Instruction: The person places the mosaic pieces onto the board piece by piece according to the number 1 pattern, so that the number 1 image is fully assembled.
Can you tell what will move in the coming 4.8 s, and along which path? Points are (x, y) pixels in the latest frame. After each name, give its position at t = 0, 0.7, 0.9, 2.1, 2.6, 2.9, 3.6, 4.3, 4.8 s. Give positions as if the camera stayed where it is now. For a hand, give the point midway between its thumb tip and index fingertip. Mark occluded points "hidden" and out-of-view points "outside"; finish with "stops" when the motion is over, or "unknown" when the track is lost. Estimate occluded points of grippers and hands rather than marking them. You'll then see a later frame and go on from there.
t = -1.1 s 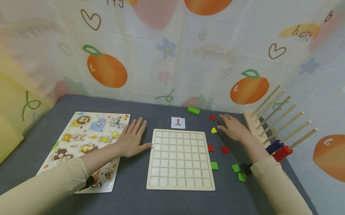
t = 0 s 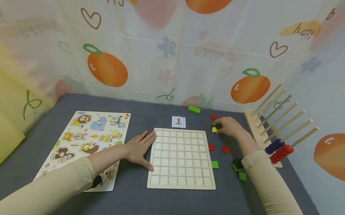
yellow mosaic tile: (215, 130) (215, 129) (215, 129) (190, 124) (177, 127) (173, 135) (173, 139) stops
right hand: (211, 130) (212, 130) (212, 130) (186, 123) (174, 126) (170, 134) (170, 137) stops

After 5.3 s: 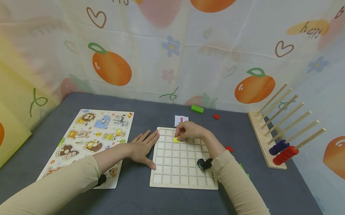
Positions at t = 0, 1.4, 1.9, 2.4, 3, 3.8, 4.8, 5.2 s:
right hand: (174, 138) (208, 111) (214, 113) (213, 115) (212, 116) (213, 118) (215, 118) (212, 115)

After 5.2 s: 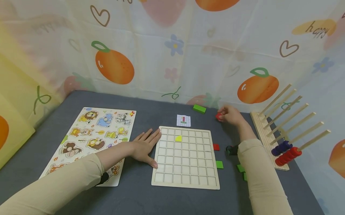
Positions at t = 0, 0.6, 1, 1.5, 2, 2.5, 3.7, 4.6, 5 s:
red square mosaic tile: (219, 117) (203, 119) (194, 124) (186, 134) (185, 138) stops
right hand: (215, 115) (199, 117) (190, 123) (184, 132) (182, 136) (182, 137) (182, 137) (198, 133) (207, 138)

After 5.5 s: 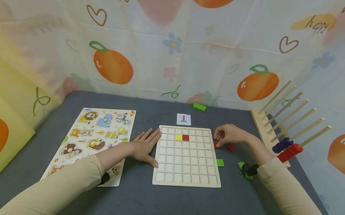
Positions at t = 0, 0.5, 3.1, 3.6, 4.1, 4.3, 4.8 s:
red square mosaic tile: (216, 145) (216, 145) (206, 136) (198, 138) (191, 140) (189, 141) (186, 144)
right hand: (212, 143) (212, 145) (201, 134) (192, 137) (185, 139) (184, 139) (183, 143)

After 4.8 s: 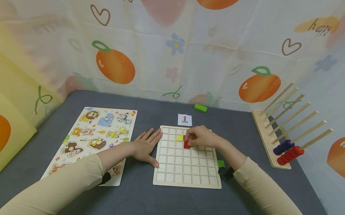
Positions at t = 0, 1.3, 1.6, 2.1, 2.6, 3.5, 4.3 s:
right hand: (184, 143) (184, 144) (184, 144) (184, 142) (189, 136) (210, 134) (228, 143)

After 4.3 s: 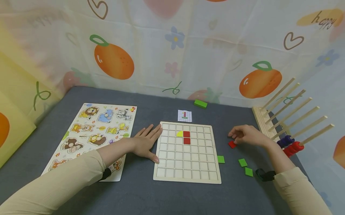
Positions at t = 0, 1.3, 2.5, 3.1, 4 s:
red square mosaic tile: (232, 145) (231, 143) (229, 140) (225, 138) (211, 136)
right hand: (228, 139) (228, 143) (225, 138) (220, 137) (206, 135)

